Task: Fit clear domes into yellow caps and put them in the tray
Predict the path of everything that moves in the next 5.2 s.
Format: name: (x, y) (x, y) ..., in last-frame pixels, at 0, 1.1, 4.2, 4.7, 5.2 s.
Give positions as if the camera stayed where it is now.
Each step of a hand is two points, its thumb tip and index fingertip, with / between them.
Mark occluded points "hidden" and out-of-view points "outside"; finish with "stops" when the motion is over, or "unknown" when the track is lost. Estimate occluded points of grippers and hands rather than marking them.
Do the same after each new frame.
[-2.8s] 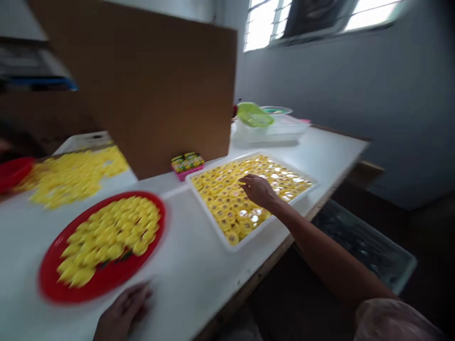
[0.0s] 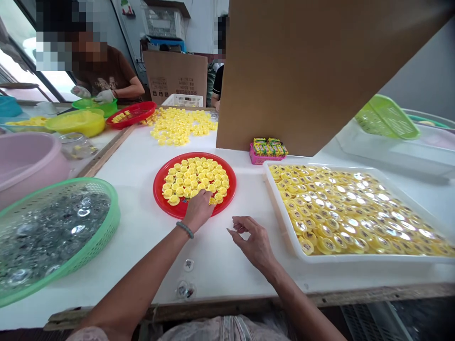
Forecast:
clear plastic dome: (235, 228) (241, 246) hidden hidden hidden
yellow cap: (212, 200) (220, 247) hidden hidden hidden
clear plastic dome: (188, 264) hidden hidden hidden (205, 248)
left hand: (214, 204)/(215, 198) (218, 256)/(219, 240) (217, 233)/(208, 230) (179, 240)/(177, 239) (202, 247)/(204, 247)
right hand: (232, 231)/(231, 222) (238, 252)/(236, 241) (344, 193)/(335, 189) (197, 279)/(191, 280) (208, 247)/(204, 245)

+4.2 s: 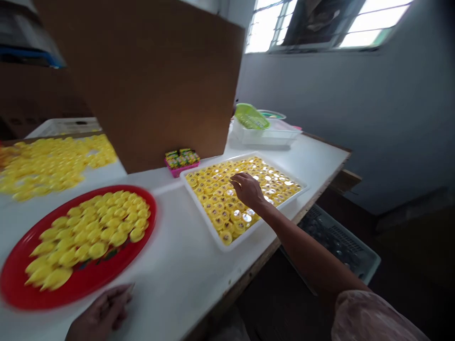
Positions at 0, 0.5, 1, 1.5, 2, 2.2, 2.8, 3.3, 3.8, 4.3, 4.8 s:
clear plastic dome: hidden hidden (113, 321) (104, 317) (108, 317) (109, 318) (114, 318) (115, 308) (112, 315) (127, 301) (134, 300)
yellow cap: (57, 278) (57, 278) (57, 278) (57, 278) (57, 278) (57, 278) (57, 278) (57, 278) (57, 278) (56, 276) (68, 269)
left hand: (130, 286)/(127, 284) outside/(64, 339) (103, 325)/(113, 319) (100, 320)/(101, 308) (120, 337)/(125, 297) (124, 323)/(125, 294) (114, 310)/(113, 285) (109, 313)/(104, 288) (113, 311)/(112, 288) (55, 280)/(50, 276) (63, 272)/(61, 270)
right hand: (234, 181)/(231, 179) outside (117, 315)/(112, 316) (108, 309)/(112, 309) outside (121, 332)/(118, 322) (122, 319)/(110, 310) (120, 311)/(127, 279) (120, 317)/(108, 305) (128, 307)/(121, 296) (132, 309)/(128, 297)

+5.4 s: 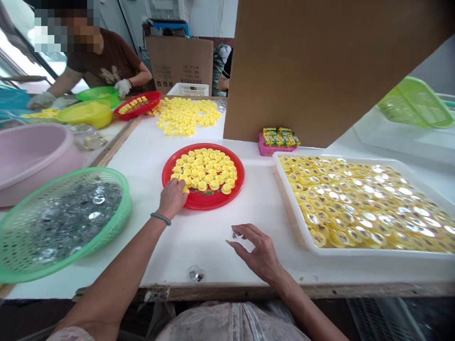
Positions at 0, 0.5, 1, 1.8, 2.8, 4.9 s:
clear plastic dome: (235, 234) (235, 232) (237, 236) (222, 232) (230, 235) hidden
yellow cap: (186, 189) (188, 193) (222, 234) (221, 235) (232, 237) hidden
left hand: (187, 191)/(186, 186) (190, 193)/(189, 186) (223, 235)/(229, 232) (218, 234)/(221, 220) (227, 235)/(223, 225) (243, 224)/(236, 223)
right hand: (234, 241)/(233, 231) (233, 238)/(231, 228) (238, 243)/(232, 230) (230, 233)/(222, 232) (225, 239)/(225, 235) (426, 219)/(413, 213)

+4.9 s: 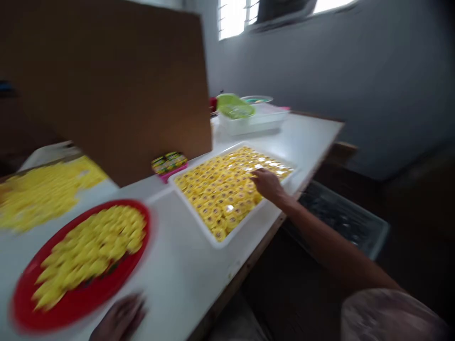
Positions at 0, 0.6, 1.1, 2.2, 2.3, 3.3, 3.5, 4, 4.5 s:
clear plastic dome: hidden outside outside (97, 338) (98, 338) (105, 339) (104, 334) (103, 333) outside
left hand: (141, 286)/(143, 286) outside outside (103, 336)/(111, 324) (101, 338)/(108, 324) (101, 333)/(101, 319) (97, 334)/(97, 322) (106, 338)/(108, 329) (104, 327)/(108, 327)
right hand: (252, 178)/(249, 177) outside outside (112, 328)/(103, 337) (116, 326)/(104, 336) (112, 338)/(123, 323) (113, 333)/(123, 324) (112, 327)/(117, 320) (115, 338)/(105, 331)

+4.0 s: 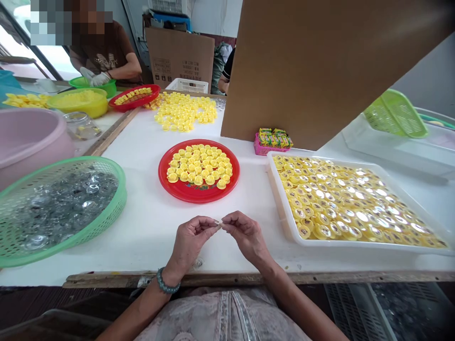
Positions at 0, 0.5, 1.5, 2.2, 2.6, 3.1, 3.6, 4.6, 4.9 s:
clear plastic dome: (220, 224) (211, 225) (238, 214) (238, 220) (221, 224) (213, 223) (214, 222) (241, 226) (251, 227)
yellow cap: (198, 181) (198, 181) (201, 179) (209, 200) (213, 224) (214, 225) (214, 224) (214, 232) (246, 227)
left hand: (218, 227)/(215, 223) (216, 220)/(213, 222) (203, 181)/(204, 178) (209, 203)/(214, 198) (213, 227)/(217, 217) (210, 224)/(215, 213) (211, 223)/(213, 214) unknown
right hand: (224, 225)/(223, 223) (215, 231)/(211, 222) (234, 217)/(233, 208) (234, 226)/(233, 215) (222, 229)/(217, 220) (218, 226)/(214, 224) (216, 228)/(218, 226) (217, 233)/(215, 229) (246, 235)/(247, 225)

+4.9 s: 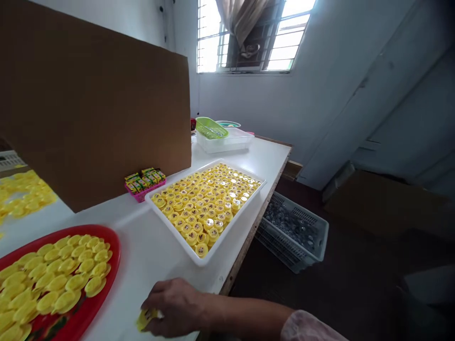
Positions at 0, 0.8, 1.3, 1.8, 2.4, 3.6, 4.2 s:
yellow cap: (145, 320) (243, 199) hidden hidden hidden hidden hidden
right hand: (145, 336)/(145, 315) (243, 200)/(241, 197) outside outside outside outside outside

